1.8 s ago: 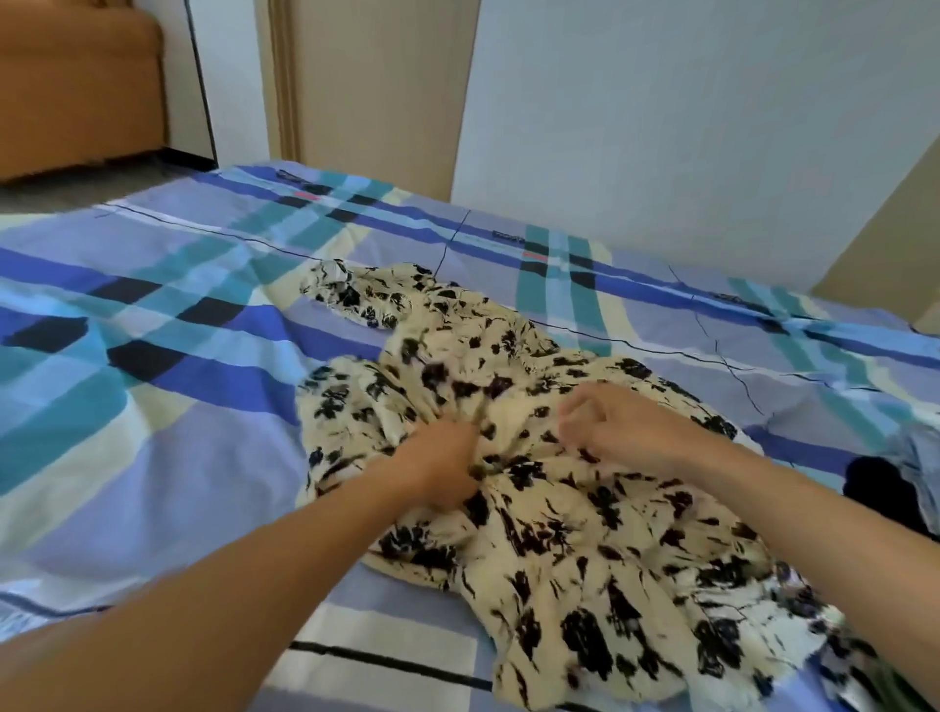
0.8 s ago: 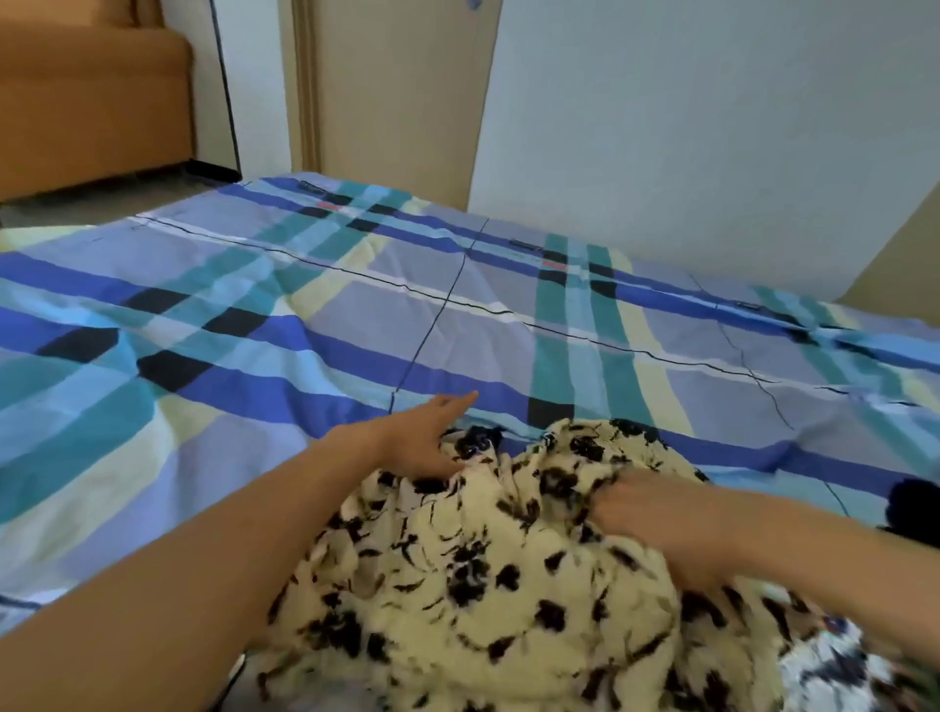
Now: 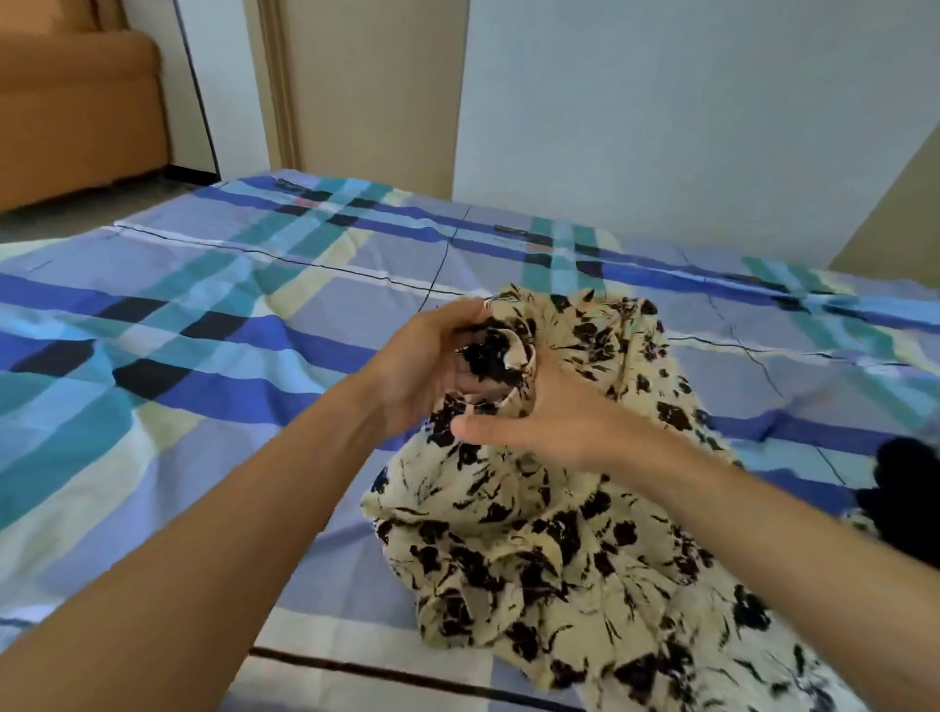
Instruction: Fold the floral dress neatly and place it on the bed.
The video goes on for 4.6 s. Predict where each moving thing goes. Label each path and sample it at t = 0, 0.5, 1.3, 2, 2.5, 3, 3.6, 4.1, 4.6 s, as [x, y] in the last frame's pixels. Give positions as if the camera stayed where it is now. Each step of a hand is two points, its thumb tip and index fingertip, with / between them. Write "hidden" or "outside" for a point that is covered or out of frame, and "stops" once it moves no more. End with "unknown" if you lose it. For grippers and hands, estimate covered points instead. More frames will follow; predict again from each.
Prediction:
cream floral dress: [573, 506] [652, 529] [653, 532] [614, 545] [617, 523] [604, 521] [636, 541] outside outside
left hand: [484, 309]/[514, 323] [536, 442]/[554, 326] [508, 299]/[560, 319] [608, 560]/[524, 485] [439, 452]/[490, 415] [436, 479]/[386, 387] [405, 395]/[429, 402] unknown
right hand: [445, 429]/[471, 357] [704, 415]/[665, 394] [831, 443]/[826, 412] [755, 475]/[778, 466] [832, 458]/[798, 461] [758, 527]/[783, 452] [747, 446]/[714, 425] unknown

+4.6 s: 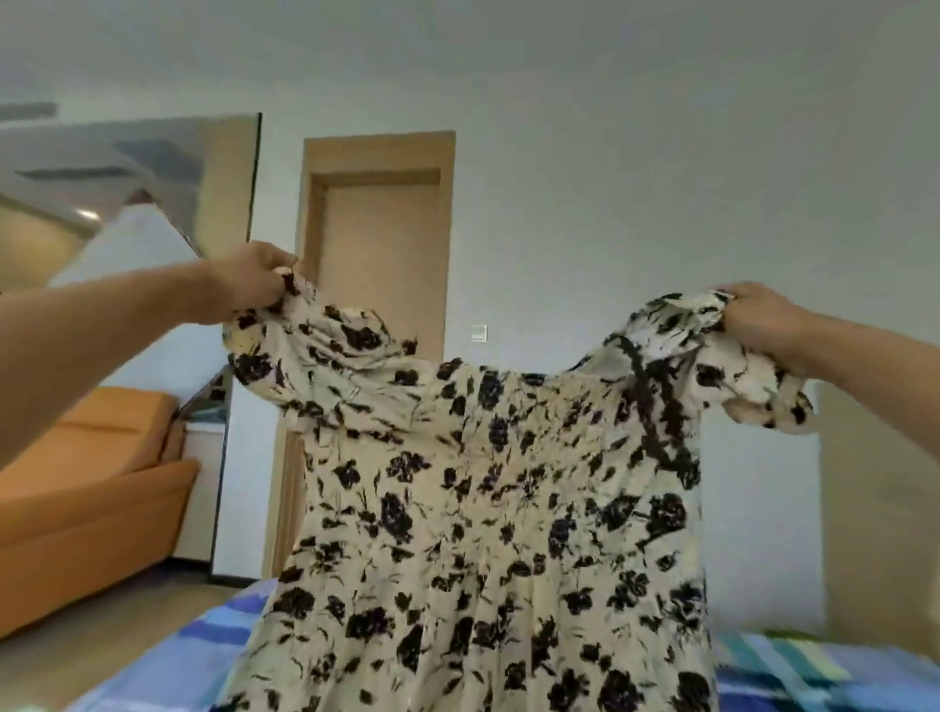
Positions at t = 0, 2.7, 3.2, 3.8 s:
cream floral dress: [499, 529] outside outside outside
left hand: [273, 301]/[300, 304] [395, 554]/[400, 567] [426, 625]/[445, 568] [335, 613]/[382, 568]
right hand: [699, 322]/[680, 328] [516, 587]/[519, 600] [443, 523]/[432, 544] outside/[400, 679]

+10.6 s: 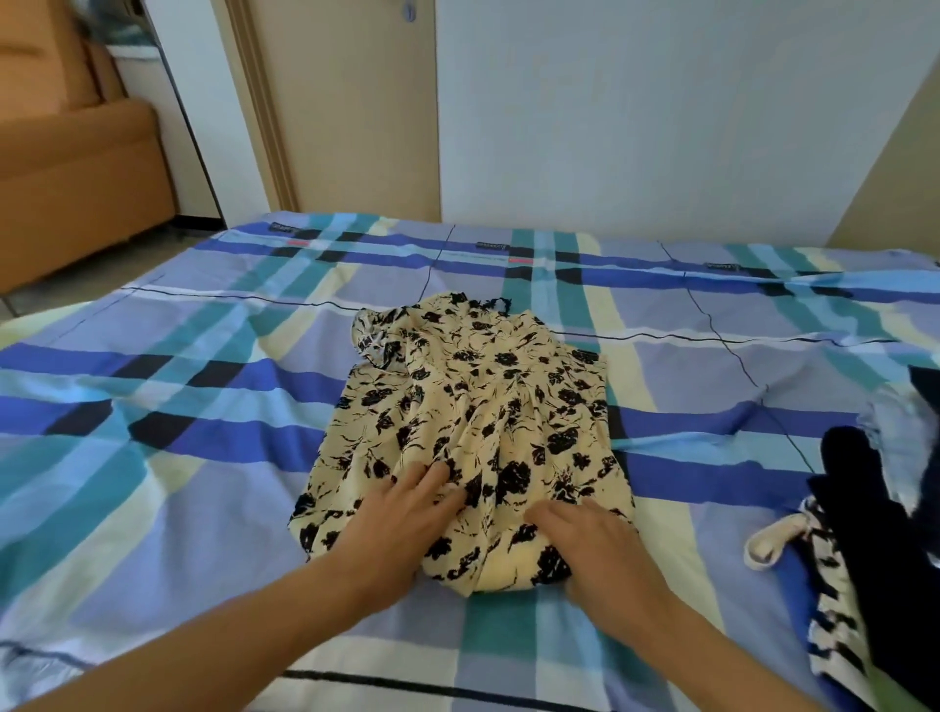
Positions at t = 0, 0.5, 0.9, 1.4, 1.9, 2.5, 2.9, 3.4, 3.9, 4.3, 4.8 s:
cream floral dress: [470, 440] [488, 517] [493, 523] [486, 475] [485, 474] [482, 513] [489, 526] [480, 525] [449, 501] [361, 525] [382, 537]
left hand: [412, 549]/[465, 478] [404, 620]/[431, 608] [420, 450]/[456, 443] [486, 509]/[488, 452] [432, 575]/[456, 464] [500, 644]/[507, 531] [552, 531]/[526, 448] [559, 548]/[521, 464] [490, 492]/[510, 473] [302, 361]/[307, 374] [428, 490]/[426, 424]
right hand: [580, 556]/[522, 510] [608, 648]/[625, 660] [621, 476]/[633, 478] [512, 528]/[514, 461] [569, 567]/[535, 474] [663, 592]/[672, 550] [666, 527]/[656, 537] [615, 559]/[622, 544] [552, 414]/[543, 399] [289, 603]/[274, 518] [391, 507]/[412, 457]

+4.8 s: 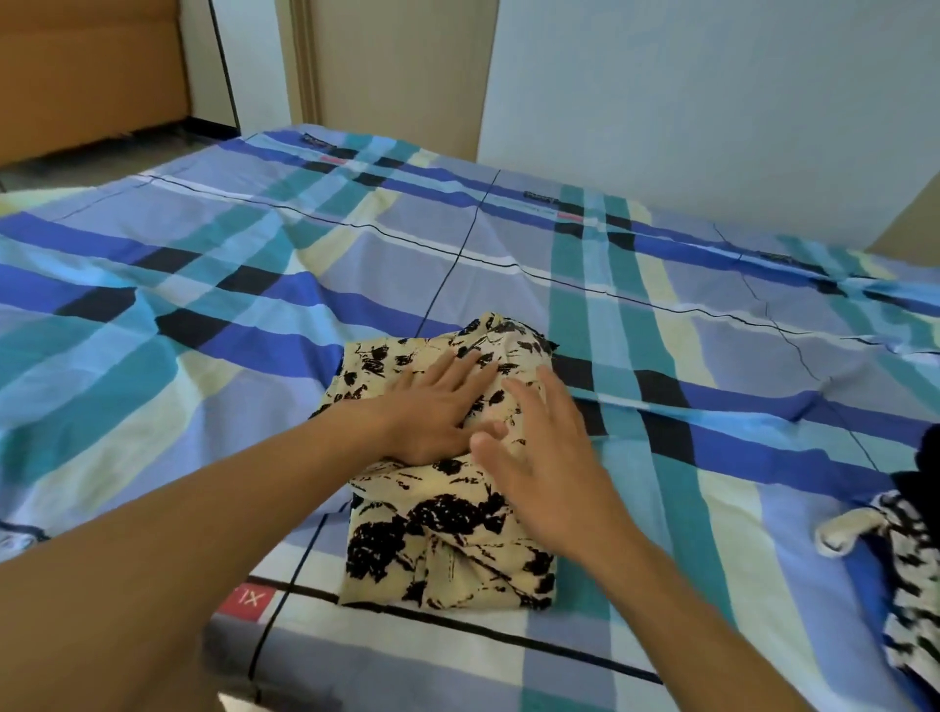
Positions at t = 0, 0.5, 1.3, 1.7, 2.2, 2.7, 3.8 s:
cream floral dress: [448, 470] [452, 470] [590, 551] [576, 544] [656, 465] outside outside
left hand: [500, 428]/[496, 360] [499, 440]/[445, 368] [571, 457]/[493, 377] [581, 455]/[527, 394] [627, 414]/[584, 389] outside outside
right hand: [475, 437]/[491, 390] [477, 490]/[566, 441] [690, 549]/[739, 456] [674, 532]/[715, 454] [805, 455]/[830, 380] outside outside

